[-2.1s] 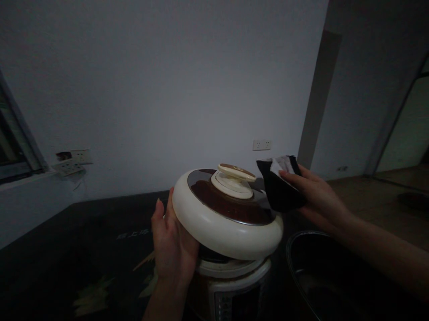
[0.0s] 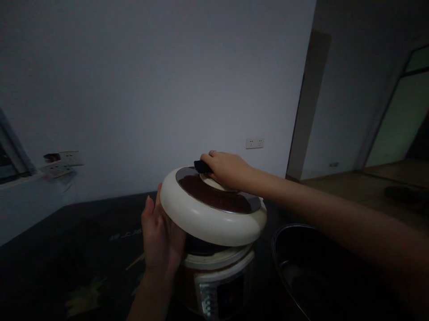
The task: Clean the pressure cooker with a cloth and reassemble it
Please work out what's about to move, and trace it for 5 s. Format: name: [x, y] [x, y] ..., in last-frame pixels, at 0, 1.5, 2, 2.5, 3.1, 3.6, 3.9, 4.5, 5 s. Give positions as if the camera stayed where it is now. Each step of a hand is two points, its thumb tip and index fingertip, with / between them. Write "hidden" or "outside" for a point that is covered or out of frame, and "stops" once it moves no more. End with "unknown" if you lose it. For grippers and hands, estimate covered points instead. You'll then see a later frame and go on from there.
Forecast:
black and white cloth: [202, 167] [264, 149] hidden hidden hidden [321, 196] [352, 214] [399, 286] outside
white-rimmed pressure cooker lid: [214, 204] [236, 157] [261, 151] [276, 154] [285, 158] [282, 159] [282, 159] [298, 154] [298, 154]
right hand: [207, 171]/[203, 164] [260, 146]/[255, 131] [276, 148]/[272, 134] [293, 158]/[288, 146] [304, 166]/[295, 158] [316, 179]/[310, 179] [353, 214]/[331, 187] [407, 314]/[350, 233] outside/[279, 287]

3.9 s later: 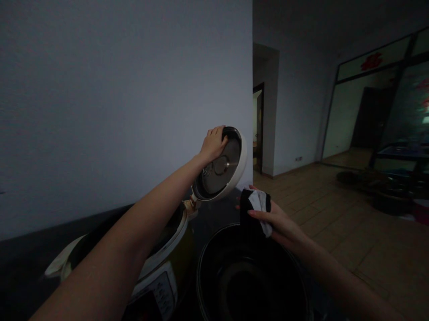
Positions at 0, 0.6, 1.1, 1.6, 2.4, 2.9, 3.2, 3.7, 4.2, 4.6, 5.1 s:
black and white cloth: [255, 210] [254, 273] outside outside outside outside outside [159, 268] [166, 300] [164, 311] [156, 301]
left hand: [227, 137]/[228, 127] [203, 216]/[232, 200] outside outside outside outside/[88, 309] outside/[128, 300] [171, 286]/[183, 261] outside/[185, 309] outside outside/[180, 299]
right hand: [248, 211]/[248, 187] [244, 299]/[240, 230] outside/[180, 296] outside/[157, 293] [149, 313]/[136, 298] outside/[156, 284] outside/[169, 303] outside/[184, 314] outside/[190, 306] stops

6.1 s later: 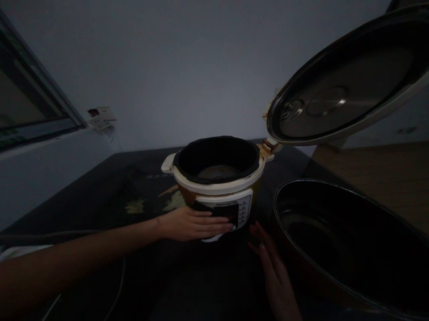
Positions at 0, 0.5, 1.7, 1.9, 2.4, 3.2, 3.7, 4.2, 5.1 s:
black and white cloth: [214, 220] [223, 223] [188, 207] [191, 209] [188, 208] [167, 178] [168, 155] [165, 175] [155, 238]
brown and white pressure cooker body: [219, 185] [219, 185] [219, 185] [219, 185] [219, 185] [219, 185] [220, 184] [219, 194] [215, 206]
white-rimmed pressure cooker lid: [347, 83] [347, 83] [347, 83] [347, 83] [347, 83] [337, 86] [344, 86] [304, 88] [279, 90]
left hand: [206, 228]/[224, 231] [223, 235]/[239, 228] [188, 221]/[201, 211] [198, 221]/[192, 202] [199, 216]/[183, 200] [163, 174]/[171, 167] [162, 154]/[169, 149] unknown
right hand: [260, 244]/[254, 226] [259, 243]/[254, 227] [253, 244]/[249, 228] [253, 245]/[249, 227] [227, 211]/[217, 186] [231, 203]/[244, 174] [238, 220]/[256, 195] [254, 224]/[271, 193] [256, 223]/[275, 192]

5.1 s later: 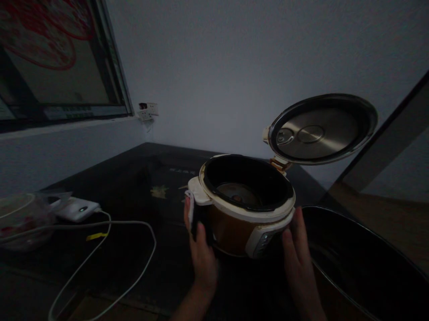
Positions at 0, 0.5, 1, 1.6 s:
black and white cloth: [195, 217] [239, 237] [209, 231] [215, 221]
white-rimmed pressure cooker lid: [321, 129] [299, 131] stops
left hand: [195, 217]/[188, 201] [253, 256]/[256, 229] [215, 239]/[202, 224] [221, 226]/[212, 211]
right hand: [282, 226]/[297, 208] [281, 226]/[296, 209] [270, 215]/[288, 189] [265, 216]/[270, 189]

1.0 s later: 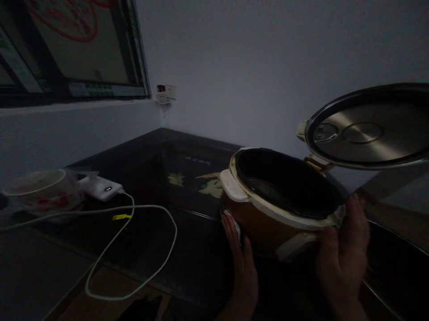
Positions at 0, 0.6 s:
black and white cloth: [235, 227] [245, 219]
left hand: [244, 238]/[227, 219] [254, 227]/[240, 208]
right hand: [324, 225]/[352, 198] [315, 224]/[326, 195]

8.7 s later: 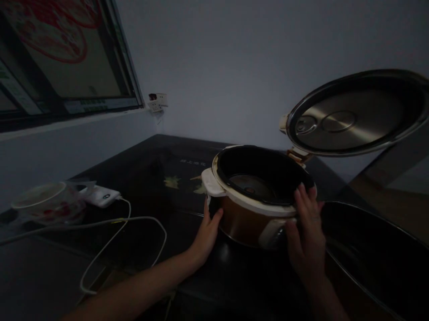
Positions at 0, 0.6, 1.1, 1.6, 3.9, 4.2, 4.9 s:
black and white cloth: [209, 204] [249, 258] [336, 295] [290, 266] [303, 209] [285, 205] [292, 185]
brown and white pressure cooker body: [260, 198] [260, 198] [260, 198] [253, 197] [229, 183] stops
white-rimmed pressure cooker lid: [354, 113] [354, 113] [354, 113] [354, 115] [385, 125] [376, 125] [375, 124]
left hand: [219, 206]/[210, 195] [229, 254]/[231, 243] outside/[342, 279] [223, 196]/[198, 172] [205, 157]/[204, 155] [205, 161]/[203, 157] [208, 161]/[207, 154]
right hand: [286, 218]/[298, 192] [294, 280]/[296, 251] unknown

